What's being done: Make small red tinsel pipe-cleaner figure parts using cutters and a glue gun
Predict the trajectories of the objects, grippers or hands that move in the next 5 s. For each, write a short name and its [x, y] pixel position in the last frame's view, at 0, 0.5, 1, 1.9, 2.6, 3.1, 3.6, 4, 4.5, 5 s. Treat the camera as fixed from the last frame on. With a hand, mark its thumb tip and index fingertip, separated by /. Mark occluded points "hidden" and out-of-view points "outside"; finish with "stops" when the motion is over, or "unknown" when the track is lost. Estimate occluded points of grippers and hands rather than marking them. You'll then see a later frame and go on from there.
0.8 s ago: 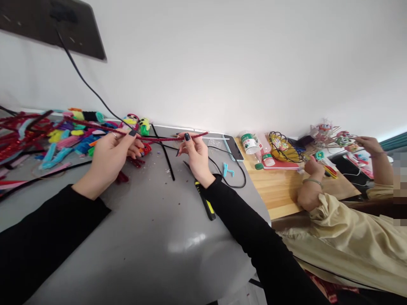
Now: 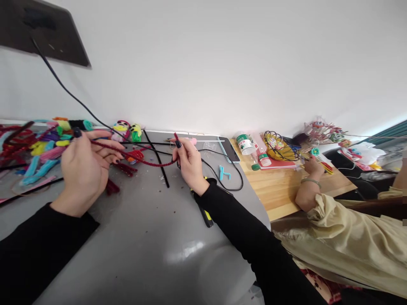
red tinsel pipe cleaner: [141, 161] [159, 187] [161, 181] [160, 181] [145, 164] [141, 155] [142, 154] [137, 152] [144, 152] [144, 156]
left hand: [91, 135]/[111, 138] [143, 147]/[149, 150] [149, 155]/[159, 159] [149, 157]/[152, 158] [120, 141]/[122, 146] [117, 139]/[119, 146] [120, 137]/[122, 147] [120, 135]/[117, 147] [113, 134]/[119, 143] [134, 144]/[136, 150]
right hand: [177, 142]/[169, 142] [161, 159]/[156, 157] [158, 161]/[157, 161] [156, 163]/[150, 162] [143, 181]/[142, 155] [155, 164]/[151, 158] [162, 160]/[152, 158] [162, 159]/[149, 157] [163, 157]/[160, 153] [161, 159]/[154, 157]

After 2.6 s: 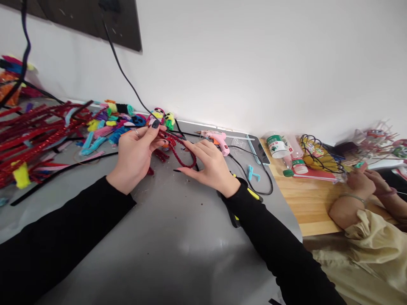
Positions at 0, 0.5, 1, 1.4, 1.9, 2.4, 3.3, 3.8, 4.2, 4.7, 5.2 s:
red tinsel pipe cleaner: [179, 151] [176, 142] [178, 141] [174, 139] [180, 139] [180, 143] [183, 148] [184, 149] [184, 146] [186, 148] [195, 156]
left hand: [160, 125]/[163, 131] [158, 124]/[159, 130] [160, 122]/[162, 131] [161, 120]/[157, 131] [158, 117]/[159, 127] [177, 129]/[173, 136] [183, 147]/[182, 148] [185, 148]/[183, 148] [186, 148]/[186, 144] [183, 150]/[190, 143] [182, 153]/[196, 142]
right hand: [177, 167]/[178, 142] [187, 153]/[183, 146] [195, 150]/[185, 146] [195, 149]/[184, 145] [196, 147]/[193, 142] [194, 148]/[188, 146] [190, 153]/[185, 152] [193, 152]/[186, 153] [195, 150]/[191, 153] [198, 148]/[193, 151] [200, 146]/[197, 149]

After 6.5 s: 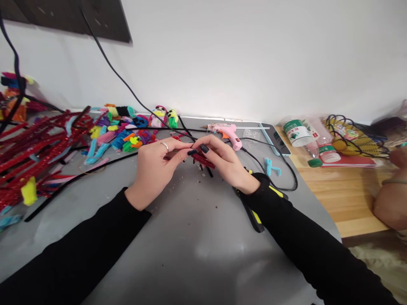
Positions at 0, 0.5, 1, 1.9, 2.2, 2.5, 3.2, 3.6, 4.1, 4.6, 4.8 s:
red tinsel pipe cleaner: [201, 158] [192, 149] [191, 147] [194, 148] [194, 147] [194, 147] [191, 146] [185, 145] [141, 133] [148, 164] [148, 164]
left hand: [190, 146]/[193, 150] [185, 142]/[185, 150] [183, 140]/[182, 147] [184, 141]/[186, 148] [184, 143]/[187, 146] [187, 143]/[186, 145] [190, 142]/[183, 142] [188, 141]/[183, 132] [165, 132]/[156, 135] [138, 125]/[138, 141] [132, 124]/[133, 140]
right hand: [201, 147]/[196, 149] [197, 150]/[193, 147] [200, 151]/[187, 144] [204, 148]/[187, 146] [201, 148]/[191, 146] [202, 147]/[191, 147] [200, 150]/[186, 144] [200, 149]/[188, 150] [208, 145]/[195, 131] [214, 145]/[198, 135] [213, 145]/[197, 138]

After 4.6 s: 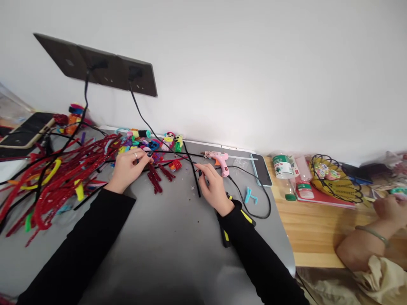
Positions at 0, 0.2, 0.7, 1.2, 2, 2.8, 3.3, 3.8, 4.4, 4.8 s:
red tinsel pipe cleaner: hidden hidden hidden [77, 157] [186, 147] [192, 162] [189, 161] [189, 169] [185, 171] [183, 178]
left hand: [152, 153]/[150, 163] [148, 152]/[147, 162] [136, 157]/[135, 166] [89, 159]/[71, 164] [181, 145]/[172, 144] [170, 142]/[175, 145] [162, 138]/[163, 148] [170, 142]/[172, 149] [185, 157]/[188, 159] [186, 160]/[190, 162]
right hand: [203, 174]/[192, 165] [203, 173]/[192, 166] [202, 174]/[192, 167] [204, 174]/[195, 168] [206, 157]/[197, 145] [222, 152]/[214, 151] [223, 152]/[211, 153] [215, 153]/[205, 157] [190, 166]/[186, 172] [190, 169]/[181, 164]

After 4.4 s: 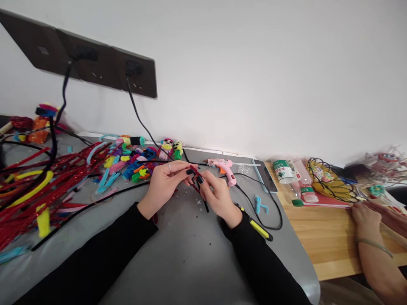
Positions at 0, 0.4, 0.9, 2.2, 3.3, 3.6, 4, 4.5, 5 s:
red tinsel pipe cleaner: [195, 184] [192, 193] [188, 175] [177, 169] [178, 175] [178, 175] [177, 176] stops
left hand: [196, 167]/[197, 169] [198, 170]/[199, 172] [176, 152]/[177, 158] [153, 152]/[149, 148] [169, 149]/[165, 156] [167, 148]/[163, 153] [168, 148]/[163, 154] [167, 148]/[162, 154] [167, 147]/[165, 156]
right hand: [199, 177]/[193, 184] [198, 180]/[186, 175] [195, 181]/[194, 178] [194, 178]/[194, 186] [187, 198]/[185, 195] [187, 198]/[186, 195] [185, 203]/[188, 198] [185, 202]/[191, 199] [202, 171]/[197, 170]

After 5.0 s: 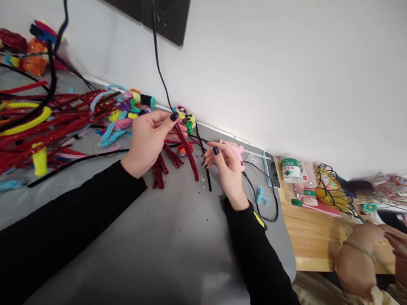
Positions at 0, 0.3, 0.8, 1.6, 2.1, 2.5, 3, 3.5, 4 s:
red tinsel pipe cleaner: [187, 151] [188, 150] [190, 155] [200, 151] [197, 146] [196, 147] [195, 146] [199, 150] [183, 129]
left hand: [183, 112]/[178, 122] [185, 114]/[180, 123] [193, 118]/[183, 126] [204, 137]/[198, 135] [203, 136]/[192, 139] [201, 138]/[193, 141] [200, 137]/[191, 139] [203, 154]/[203, 152] [196, 134]/[191, 137]
right hand: [216, 148]/[208, 146] [268, 156]/[271, 157] [238, 145]/[237, 137] [203, 156]/[196, 157] [200, 152]/[195, 154] [198, 154]/[195, 156] [199, 156]/[194, 157] [201, 154]/[202, 161] [210, 149]/[204, 144]

